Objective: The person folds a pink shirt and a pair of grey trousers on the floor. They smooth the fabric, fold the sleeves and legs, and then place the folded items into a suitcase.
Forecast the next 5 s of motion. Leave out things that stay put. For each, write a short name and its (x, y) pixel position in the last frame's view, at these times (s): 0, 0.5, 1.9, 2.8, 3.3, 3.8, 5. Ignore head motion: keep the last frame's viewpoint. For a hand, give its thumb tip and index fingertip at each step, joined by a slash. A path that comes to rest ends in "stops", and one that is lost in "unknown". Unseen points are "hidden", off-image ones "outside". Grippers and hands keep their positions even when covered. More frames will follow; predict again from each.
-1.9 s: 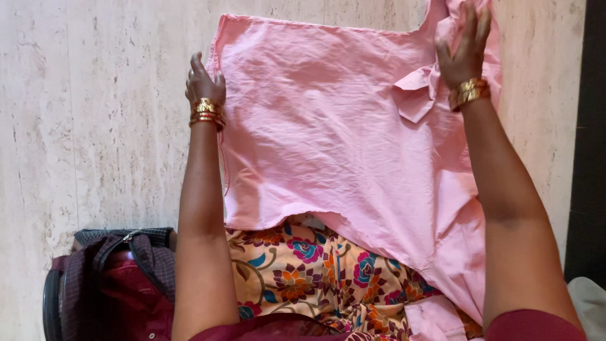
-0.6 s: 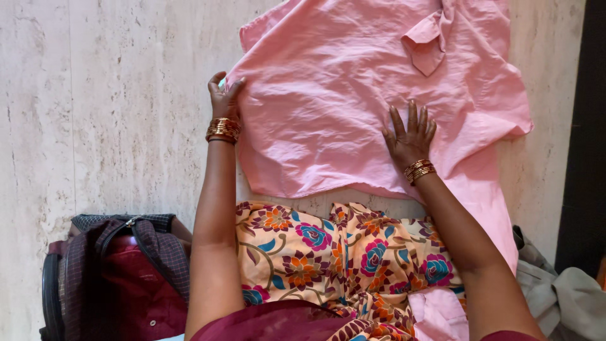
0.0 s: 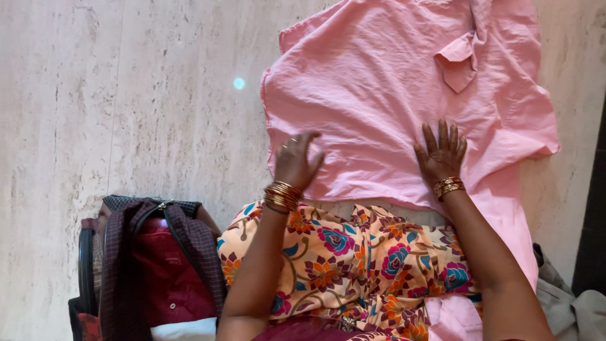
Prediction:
pink shirt: (407, 104) (428, 122) (433, 131) (417, 110) (413, 99) (428, 94) (375, 85)
left hand: (325, 155)/(318, 137) (321, 162)/(302, 152) (316, 157)/(319, 152) (318, 171)/(315, 156) (338, 173)/(339, 163) (344, 173)/(345, 163) (306, 99)/(301, 99)
right hand: (415, 148)/(425, 126) (382, 218)/(385, 189) (293, 139)/(287, 121) (353, 181)/(352, 177) (303, 45)/(296, 30) outside (292, 155)/(294, 136)

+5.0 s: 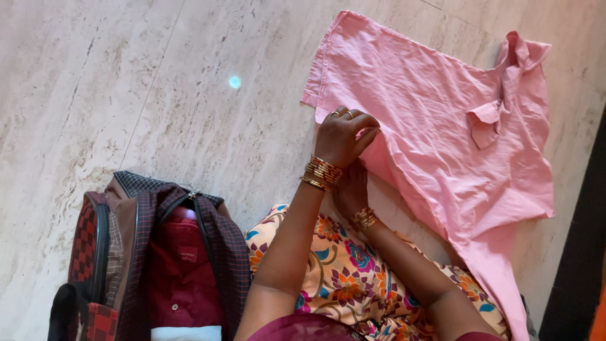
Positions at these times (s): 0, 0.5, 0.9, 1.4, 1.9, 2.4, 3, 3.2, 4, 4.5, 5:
pink shirt: (445, 133) (443, 129) (439, 129) (444, 133) (450, 125) (450, 128) (428, 139) (430, 141) (416, 136) (413, 143) (411, 147)
left hand: (377, 129)/(372, 127) (372, 156)/(372, 151) (380, 138)/(376, 135) (379, 130)/(376, 125) (368, 111)/(367, 102) (373, 118)/(371, 112) (317, 155)/(317, 149) (301, 145)/(298, 145) (283, 116)/(272, 118) (297, 138)/(278, 108) (261, 161)/(233, 155)
right hand: (331, 175)/(338, 156) (305, 116)/(307, 98) (321, 146)/(326, 130) (353, 126)/(354, 115) (356, 117)/(356, 112) (340, 114)/(338, 112) (299, 178)/(294, 171) (311, 211)/(305, 209) (397, 239)/(397, 228) (469, 309)/(478, 293) (478, 322)/(488, 308)

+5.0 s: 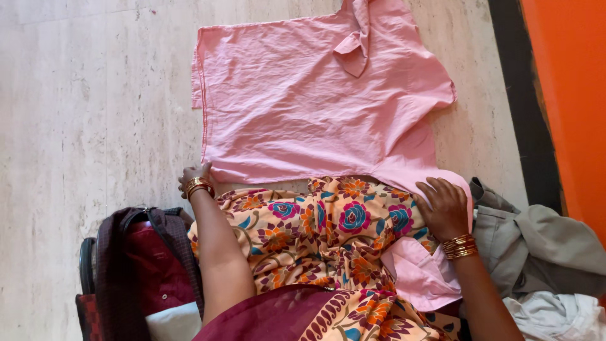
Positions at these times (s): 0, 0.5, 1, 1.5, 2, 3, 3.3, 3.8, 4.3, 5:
pink shirt: (327, 99) (325, 97) (319, 93) (313, 89) (303, 76) (301, 80) (298, 80) (301, 87) (324, 103) (332, 100)
left hand: (212, 165)/(192, 171) (229, 173)/(219, 169) (212, 150)/(211, 153) (230, 127)/(236, 124) (237, 112)/(231, 102) (209, 106)/(208, 116) (212, 117)/(202, 118) (262, 138)/(256, 130) (270, 167)/(271, 165) (270, 170)/(270, 168)
right hand: (416, 199)/(419, 184) (416, 195)/(420, 182) (405, 190)/(407, 175) (242, 162)/(237, 145) (245, 88)/(233, 85) (225, 179)/(209, 162) (222, 180)/(209, 167) (334, 176)/(334, 165) (397, 170)/(396, 171) (443, 149)/(447, 148)

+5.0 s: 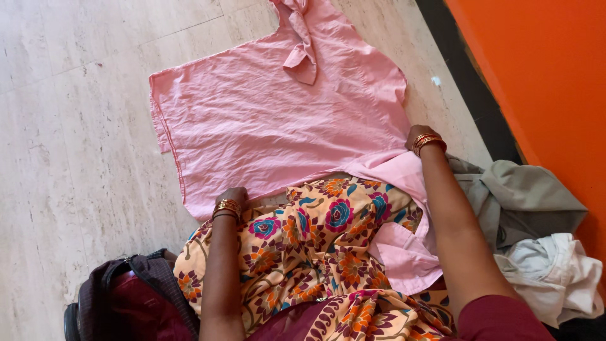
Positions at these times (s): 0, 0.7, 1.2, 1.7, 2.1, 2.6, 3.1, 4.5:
pink shirt: (289, 118) (286, 121) (276, 116) (257, 93) (255, 89) (256, 89) (261, 89) (261, 92)
left hand: (244, 201)/(244, 198) (220, 207)/(216, 198) (191, 208)/(192, 203) (152, 142)/(149, 145) (157, 127)/(149, 128) (175, 172)/(171, 179) (189, 171)/(179, 168) (229, 156)/(211, 136)
right hand: (409, 143)/(413, 140) (360, 172)/(359, 165) (384, 161)/(377, 158) (342, 69)/(334, 67) (332, 62)/(325, 56) (303, 116)/(301, 94) (306, 118)/(309, 97) (312, 123)/(313, 101)

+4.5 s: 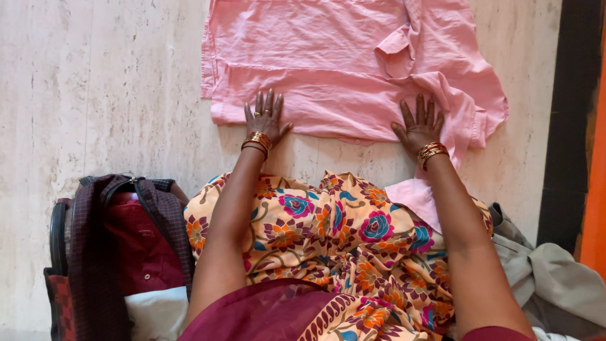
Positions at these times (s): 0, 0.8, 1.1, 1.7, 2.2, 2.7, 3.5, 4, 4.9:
pink shirt: (355, 71) (360, 106) (362, 113) (367, 105) (366, 93) (361, 92) (362, 130) (373, 128) (369, 124)
left hand: (292, 126)/(281, 96) (287, 153)/(283, 140) (288, 146)/(282, 131) (246, 106)/(234, 87) (241, 75)/(226, 50) (226, 68)/(220, 54) (221, 127)/(225, 124) (314, 109)/(305, 87) (253, 104)/(232, 89)
right hand: (392, 127)/(402, 103) (418, 129)/(421, 119) (382, 115)/(388, 97) (538, 53)/(533, 60) (405, 23)/(403, 11) (422, 21)/(422, 18) (402, 139)/(401, 134) (327, 117)/(327, 99) (394, 103)/(407, 83)

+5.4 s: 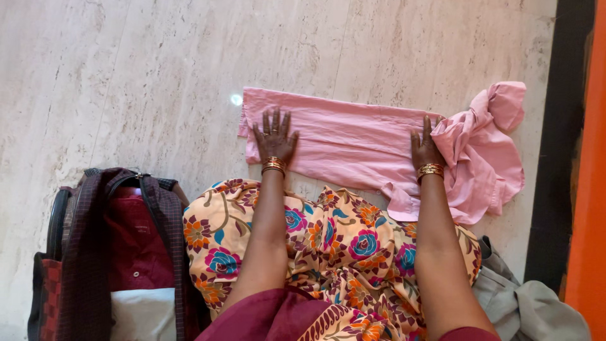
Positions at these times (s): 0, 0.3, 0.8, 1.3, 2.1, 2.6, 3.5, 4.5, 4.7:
pink shirt: (383, 150) (384, 153) (388, 155) (381, 159) (389, 159) (380, 154) (385, 155) (395, 164) (400, 161)
left hand: (296, 133)/(286, 113) (260, 124)/(235, 112) (318, 154)/(303, 134) (319, 154)/(306, 133) (299, 154)/(280, 139) (306, 158)/(290, 140) (309, 162)/(293, 142) (346, 177)/(330, 149) (367, 200)/(351, 169)
right hand: (412, 133)/(427, 117) (412, 134)/(427, 117) (409, 139)/(426, 122) (385, 140)/(393, 124) (396, 156)/(407, 143) (482, 157)/(480, 156) (527, 168)/(521, 166) (427, 170)/(427, 165) (376, 190)/(377, 181)

